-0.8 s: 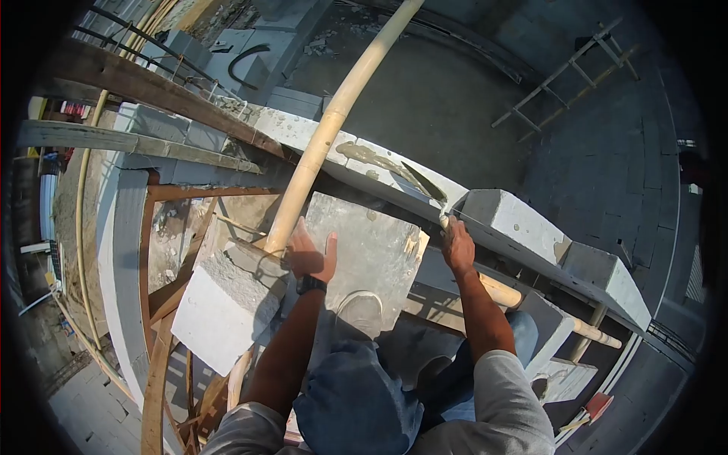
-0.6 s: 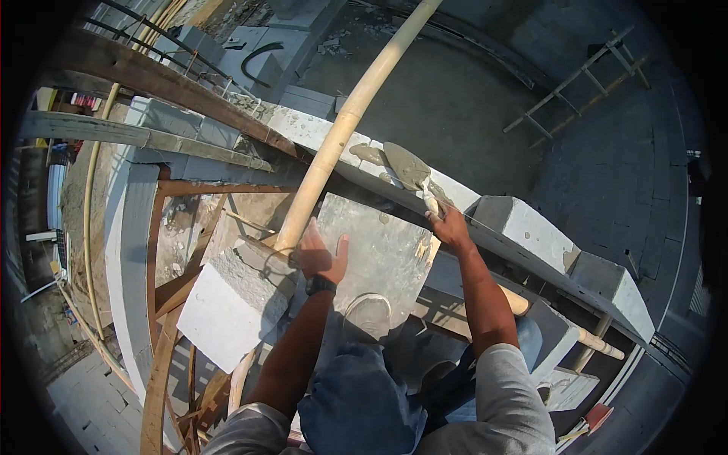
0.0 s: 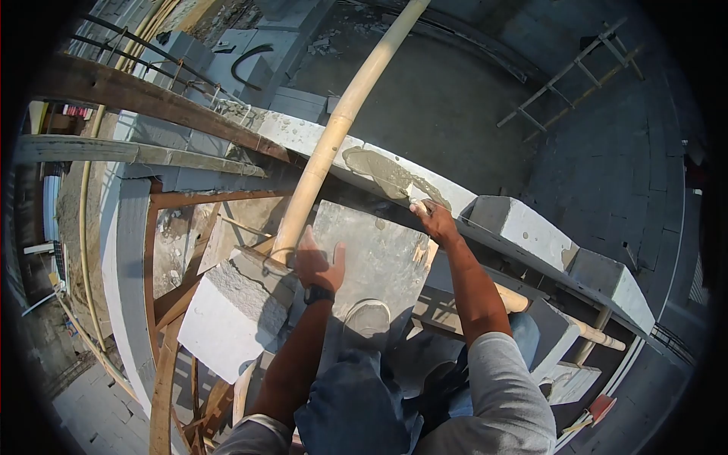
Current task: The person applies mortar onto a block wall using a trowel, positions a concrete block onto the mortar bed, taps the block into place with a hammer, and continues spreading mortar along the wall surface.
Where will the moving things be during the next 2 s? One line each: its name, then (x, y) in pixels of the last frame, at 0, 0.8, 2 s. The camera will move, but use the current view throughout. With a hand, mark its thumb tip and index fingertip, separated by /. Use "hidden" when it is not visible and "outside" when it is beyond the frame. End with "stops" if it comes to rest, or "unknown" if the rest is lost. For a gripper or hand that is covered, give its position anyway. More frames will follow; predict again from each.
pointed metal trowel: (403, 184) (440, 216) (572, 420)
right hand: (412, 207)/(419, 207) (446, 241)/(441, 252) (558, 447)/(553, 452)

